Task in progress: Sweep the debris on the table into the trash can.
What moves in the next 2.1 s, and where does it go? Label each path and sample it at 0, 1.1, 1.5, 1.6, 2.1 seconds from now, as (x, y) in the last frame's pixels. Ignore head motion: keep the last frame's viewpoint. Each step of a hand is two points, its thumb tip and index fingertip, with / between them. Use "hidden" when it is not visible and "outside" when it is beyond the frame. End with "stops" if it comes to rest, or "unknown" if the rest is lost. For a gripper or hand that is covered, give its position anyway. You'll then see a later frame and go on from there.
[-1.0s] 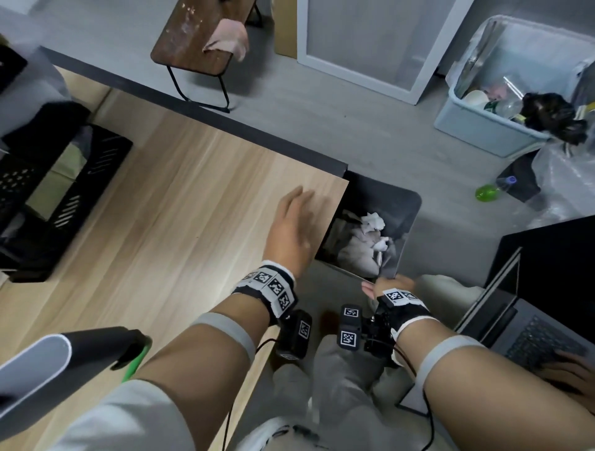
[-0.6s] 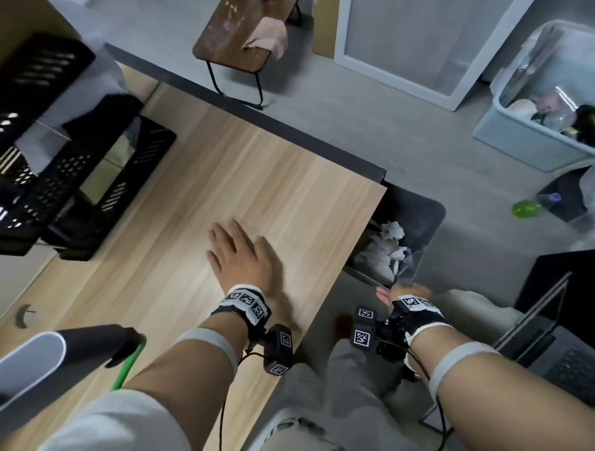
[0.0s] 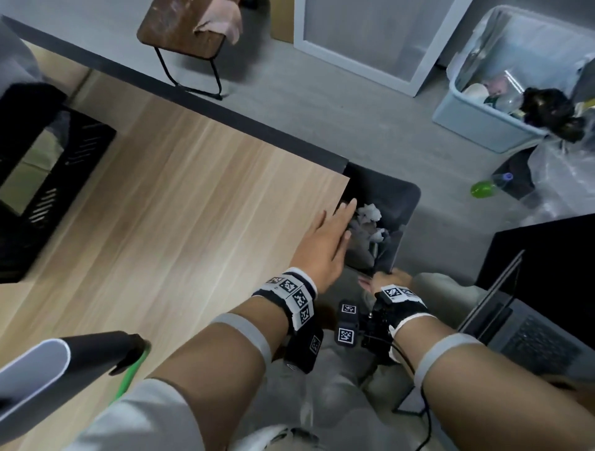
dark gray trash can with crumpled paper: (376, 219) (355, 208) (367, 215) (367, 216) (364, 221)
left hand: (344, 232)/(350, 201) (315, 131)/(319, 139) (310, 129)/(317, 139) (311, 132)/(317, 141) (288, 174)/(296, 184)
right hand: (381, 280)/(373, 271) (343, 260)/(348, 256) (343, 262)/(351, 252) (340, 258)/(348, 252) (342, 242)/(343, 245)

